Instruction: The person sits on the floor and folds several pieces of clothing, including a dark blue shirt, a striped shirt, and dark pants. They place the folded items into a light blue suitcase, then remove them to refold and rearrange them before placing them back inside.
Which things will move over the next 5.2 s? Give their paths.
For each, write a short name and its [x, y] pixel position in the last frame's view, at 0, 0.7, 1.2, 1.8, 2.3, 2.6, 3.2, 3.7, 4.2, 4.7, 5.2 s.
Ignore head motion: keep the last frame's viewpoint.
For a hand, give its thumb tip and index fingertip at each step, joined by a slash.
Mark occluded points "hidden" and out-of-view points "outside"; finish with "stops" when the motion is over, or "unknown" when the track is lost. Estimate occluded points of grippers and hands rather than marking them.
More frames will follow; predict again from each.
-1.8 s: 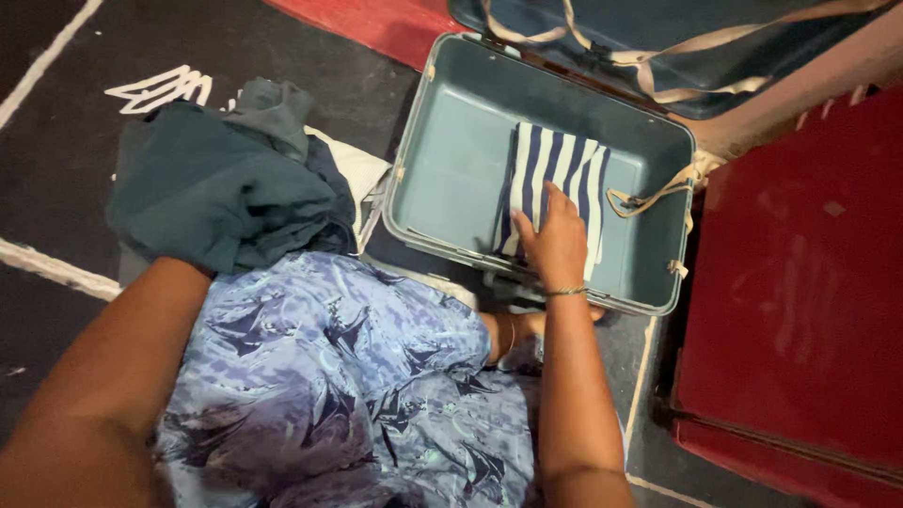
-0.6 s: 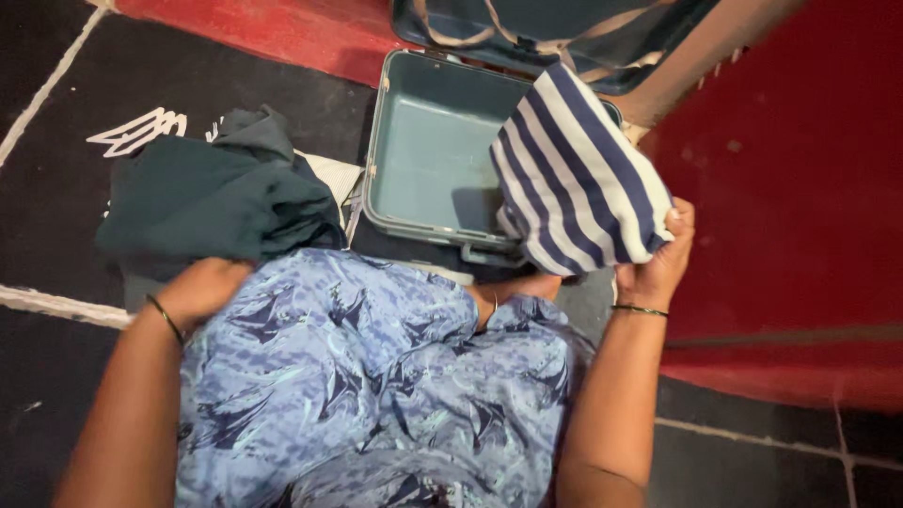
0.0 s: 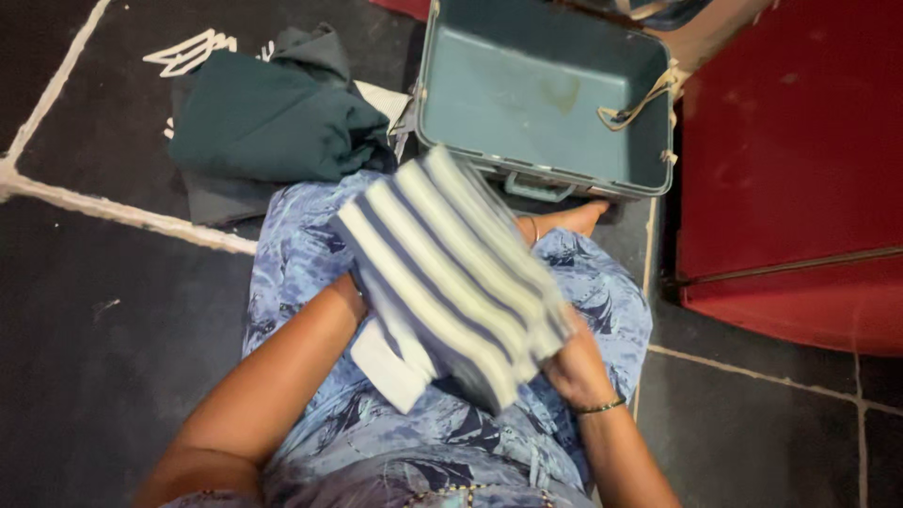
navy and white striped shirt: [451, 279] [421, 272] [432, 269] [507, 277] [413, 289] [420, 302] [371, 286] [393, 254] [386, 251] [392, 258] [416, 261]
left hand: [422, 211]/[463, 224] [423, 198]/[466, 215] [428, 208]/[462, 229] [411, 288]/[412, 257] [135, 186]/[162, 178] [204, 265]/[227, 272] [147, 162]/[197, 175] [203, 225]/[232, 220] [182, 250]/[222, 231] [182, 234]/[154, 222] [298, 163]/[296, 170]
right hand: [546, 313]/[541, 290] [442, 302]/[442, 290] [457, 314]/[445, 286] [622, 311]/[651, 282] [731, 375]/[742, 334] [660, 333]/[673, 320] [423, 186]/[417, 178] [415, 144]/[420, 152] [436, 119]/[426, 117] [419, 304]/[396, 289] [383, 312]/[373, 296]

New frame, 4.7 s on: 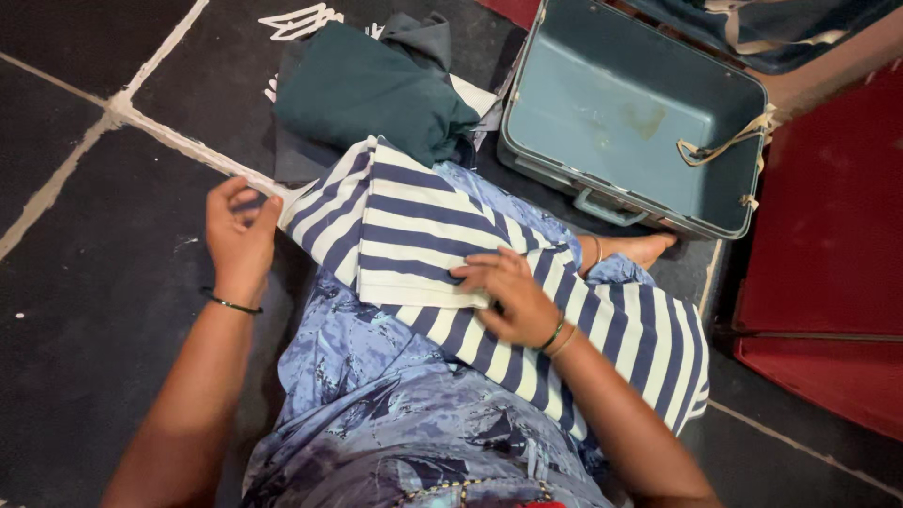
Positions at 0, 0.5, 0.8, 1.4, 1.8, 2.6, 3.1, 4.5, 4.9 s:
navy and white striped shirt: [473, 261] [498, 270] [496, 267] [494, 273] [496, 280] [502, 292] [505, 300] [482, 292] [501, 298]
left hand: [279, 198]/[257, 181] [397, 151]/[393, 157] [379, 167]/[384, 160] [373, 145]/[379, 147] [363, 145]/[353, 163] [374, 158]/[379, 149] [345, 249]/[364, 175] [565, 255]/[555, 254] [578, 272]/[576, 262]
right hand: [482, 311]/[465, 291] [448, 311]/[443, 294] [468, 303]/[456, 270] [455, 313]/[452, 276] [453, 342]/[458, 290] [524, 340]/[535, 309] [521, 340]/[533, 309] [728, 421]/[688, 398] [803, 454]/[754, 425]

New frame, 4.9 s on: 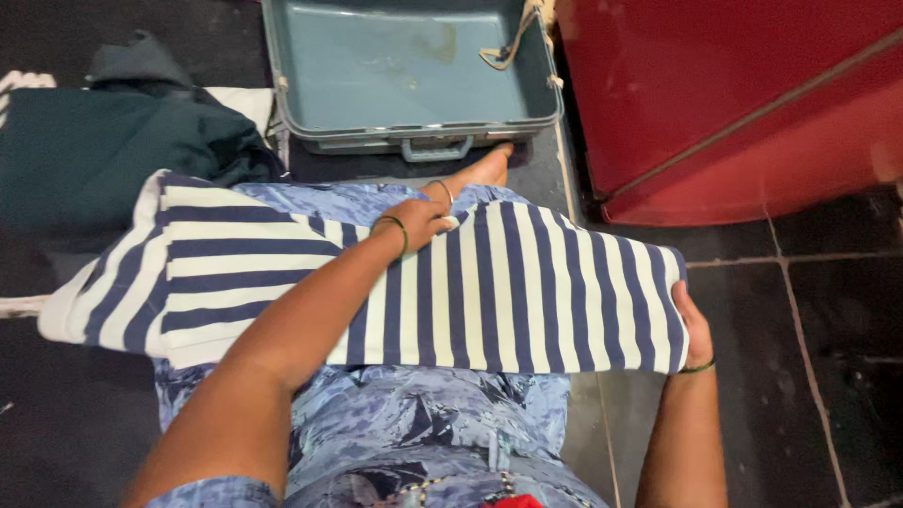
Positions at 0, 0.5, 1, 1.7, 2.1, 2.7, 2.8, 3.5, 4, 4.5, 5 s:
navy and white striped shirt: [395, 282] [410, 275] [238, 278] [274, 264] [447, 173] [219, 278] [216, 276] [292, 235] [328, 244] [319, 256] [284, 278]
left hand: [449, 224]/[445, 215] [209, 196]/[245, 179] [62, 272]/[126, 250] [146, 266]/[118, 215] [430, 210]/[427, 116] [40, 328]/[150, 254] [3, 345]/[106, 264] [372, 264]/[326, 207] [172, 254]/[233, 259] [229, 217]/[310, 218] [269, 253]/[313, 225]
right hand: [686, 281]/[646, 278] [491, 159]/[477, 122] [394, 217]/[385, 221] [381, 279]/[368, 266] [550, 137]/[485, 87] [178, 443]/[119, 370] [233, 405]/[179, 341] [380, 252]/[359, 227] [404, 276]/[383, 227] [299, 276]/[284, 221] [316, 260]/[318, 189]

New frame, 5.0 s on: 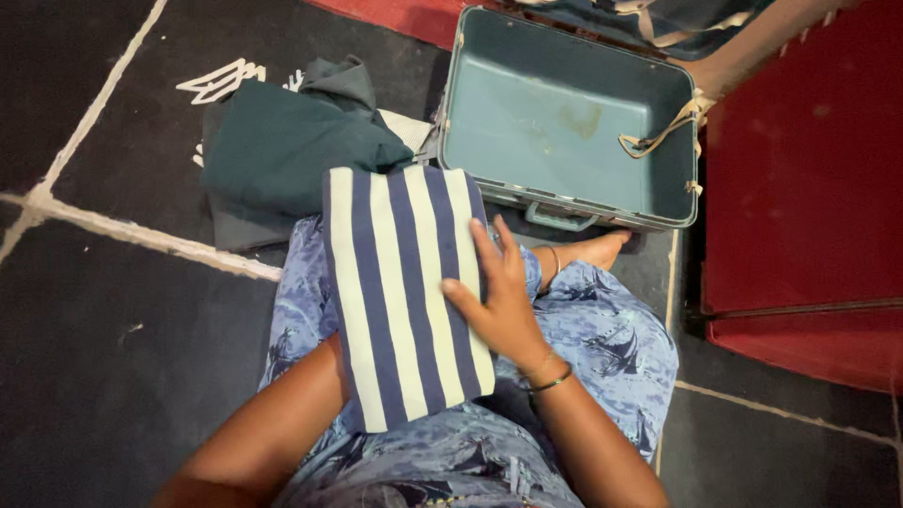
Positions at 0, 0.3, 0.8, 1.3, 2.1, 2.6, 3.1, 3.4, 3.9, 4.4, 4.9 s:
navy and white striped shirt: [408, 294] [450, 274] [575, 85] [501, 135] [510, 126] stops
dark green pants: [296, 145] [296, 145] [296, 145] [296, 145] [296, 145] [312, 176] [509, 148] [539, 274] [459, 291] [453, 300] [439, 289]
left hand: [401, 266]/[440, 250] [448, 236]/[489, 236] [510, 281]/[511, 285] [503, 273]/[506, 284] [505, 273]/[514, 246] [294, 239]/[313, 166] [462, 152]/[456, 121] [482, 233]/[513, 223] [384, 206]/[450, 220] [393, 332]/[385, 249] [390, 274]/[367, 236]
right hand: [446, 289]/[470, 227] [509, 281]/[516, 229] [600, 98]/[616, 54] [529, 162]/[544, 165] [541, 197]/[556, 167] [572, 280]/[584, 261] [583, 272]/[587, 258] [598, 279]/[561, 262] [581, 320]/[590, 282] [537, 344]/[555, 291] [595, 356]/[630, 325]

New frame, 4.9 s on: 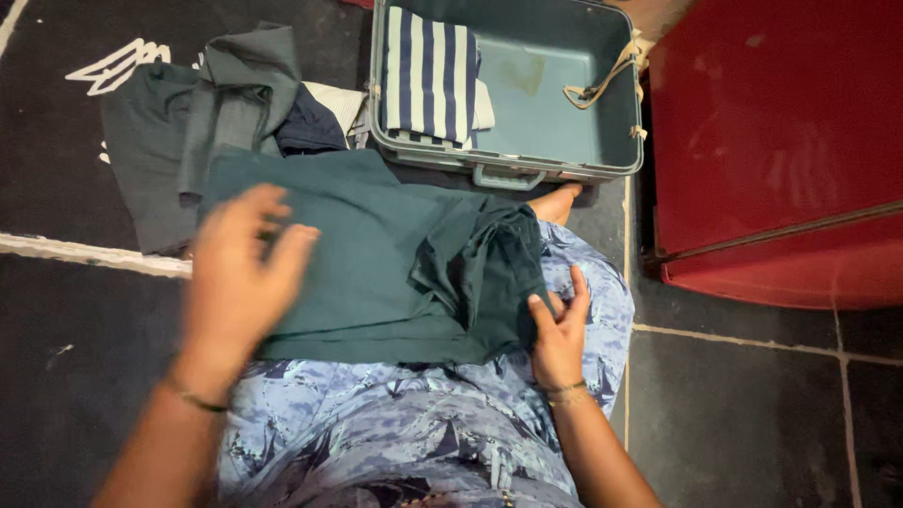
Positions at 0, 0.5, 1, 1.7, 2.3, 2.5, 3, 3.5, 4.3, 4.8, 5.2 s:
dark green pants: [374, 257] [356, 258] [354, 256] [369, 259] [367, 258] [367, 261] [352, 263] [343, 264] [352, 268] [355, 270] [352, 261]
left hand: [308, 242]/[278, 206] [487, 305]/[474, 248] [511, 327]/[522, 304] [428, 236]/[404, 219] [458, 288]/[476, 260] [458, 276]/[464, 260] [506, 257]/[480, 244] [505, 332]/[507, 297] [503, 318]/[521, 302] [450, 295]/[452, 289] [445, 299]/[446, 292]
right hand: [534, 303]/[565, 269] [525, 306]/[512, 285] [547, 291]/[522, 283] [534, 271]/[558, 238] [515, 273]/[527, 256] [508, 270]/[546, 242] [545, 275]/[547, 251] [536, 270]/[536, 248] [505, 222]/[489, 210] [514, 250]/[492, 244] [477, 258]/[475, 229]

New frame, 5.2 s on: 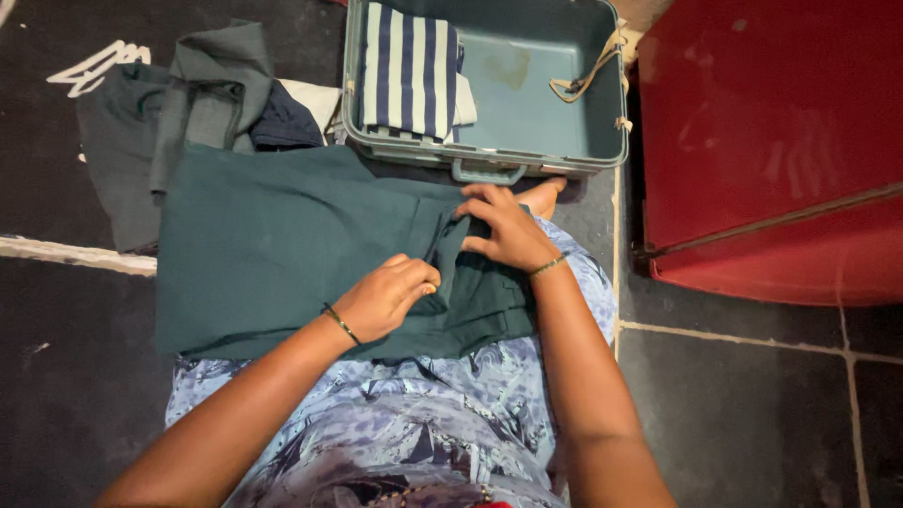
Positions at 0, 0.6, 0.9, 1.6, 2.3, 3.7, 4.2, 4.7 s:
left hand: [432, 289]/[432, 282] [449, 295]/[434, 295] [454, 301]/[437, 298] [455, 295]/[438, 297] [446, 274]/[441, 254] [439, 238]/[422, 220] [487, 239]/[483, 217] [491, 262]/[496, 227]
right hand: [466, 247]/[463, 218] [483, 237]/[474, 219] [491, 211]/[495, 189] [478, 203]/[477, 190] [478, 249]/[478, 230] [510, 257]/[509, 227] [506, 254]/[509, 225] [503, 253]/[509, 225]

